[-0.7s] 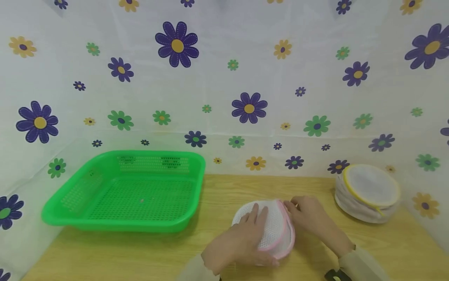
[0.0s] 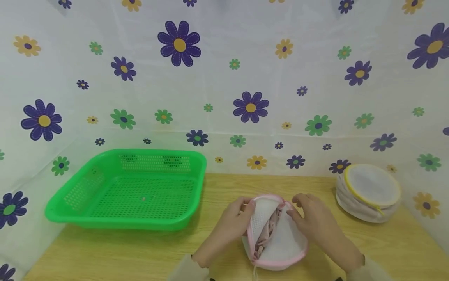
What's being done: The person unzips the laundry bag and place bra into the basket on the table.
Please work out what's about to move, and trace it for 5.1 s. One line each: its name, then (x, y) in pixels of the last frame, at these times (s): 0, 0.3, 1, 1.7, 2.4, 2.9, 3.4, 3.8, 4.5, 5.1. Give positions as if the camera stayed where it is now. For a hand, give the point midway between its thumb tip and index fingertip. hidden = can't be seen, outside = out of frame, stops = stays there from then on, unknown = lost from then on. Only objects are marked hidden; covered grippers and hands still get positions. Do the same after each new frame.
white mesh laundry bag with pink trim: (275, 232) (274, 231) (277, 213) (283, 211) (281, 211) (282, 214) (280, 207) stops
beige-pink bra: (267, 232) (273, 231) (286, 211) (295, 204) (298, 192) (312, 171) (325, 167) (333, 157) (327, 169) (329, 169)
left hand: (249, 201) (248, 203) (240, 204) (247, 202) (245, 200) (245, 205) (245, 198) (240, 194) (212, 226) (156, 218)
right hand: (278, 204) (265, 222) (284, 210) (289, 196) (304, 190) (313, 173) (323, 169) (333, 160) (325, 167) (329, 168)

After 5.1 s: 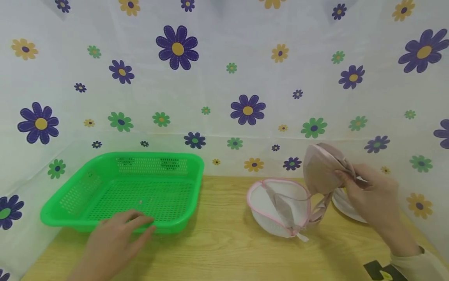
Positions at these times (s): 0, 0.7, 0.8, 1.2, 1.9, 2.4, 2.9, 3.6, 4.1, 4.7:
beige-pink bra: (325, 170) (319, 161) (316, 159) (315, 133) (290, 104) (253, 96) (221, 87) (178, 113) (177, 168) (168, 210)
left hand: (154, 220) (149, 218) (149, 218) (144, 219) (140, 220) stops
right hand: (324, 169) (318, 162) (316, 159) (318, 135) (294, 106) (259, 98) (227, 90) (184, 116) (183, 166) (179, 195)

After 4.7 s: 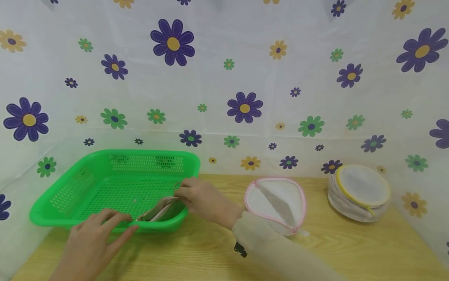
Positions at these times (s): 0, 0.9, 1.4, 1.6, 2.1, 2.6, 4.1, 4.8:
white mesh laundry bag with pink trim: (276, 205) (276, 205) (276, 205) (276, 205) (276, 205) (273, 207) (237, 195) (233, 191)
beige-pink bra: (163, 210) (159, 209) (154, 206) stops
right hand: (174, 194) (170, 202) (168, 199) (175, 200) (236, 186) (269, 199) (232, 199) (228, 194)

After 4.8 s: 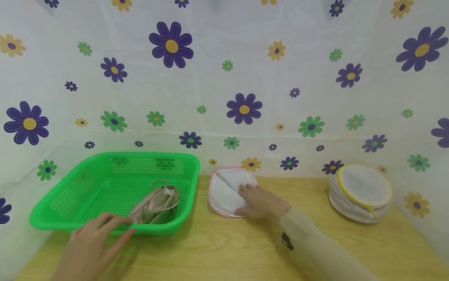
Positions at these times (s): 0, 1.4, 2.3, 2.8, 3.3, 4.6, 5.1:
white mesh laundry bag with yellow trim: (361, 194) (361, 193) (357, 198) (355, 198) (349, 196) (324, 208) (313, 213)
right hand: (229, 196) (335, 191) (329, 204) (333, 209) (330, 209) (308, 224) (301, 230)

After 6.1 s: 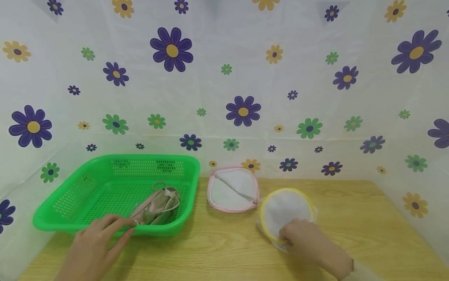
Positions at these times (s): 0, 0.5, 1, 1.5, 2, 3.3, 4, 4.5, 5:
white mesh laundry bag with yellow trim: (287, 219) (271, 221) (250, 224) (244, 226) (245, 227) (242, 228) (248, 231) (251, 233) (254, 236)
left hand: (134, 223) (133, 223) (136, 223) (179, 217) (225, 226) (241, 242) (245, 227) (245, 225) unknown
right hand: (280, 239) (265, 242) (245, 244) (262, 205) (253, 215) (257, 223) (262, 218) (261, 217) (265, 217)

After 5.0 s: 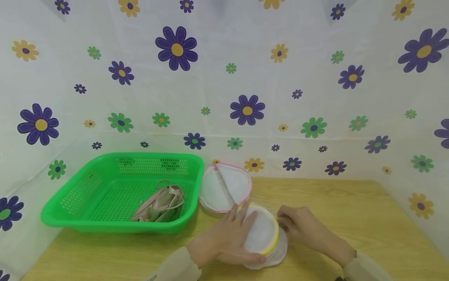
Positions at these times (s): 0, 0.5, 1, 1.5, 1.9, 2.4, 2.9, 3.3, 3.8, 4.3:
right hand: (268, 216) (269, 215) (269, 216) (271, 218) (271, 220) (272, 221) (272, 223) (273, 224) (274, 227) (274, 230)

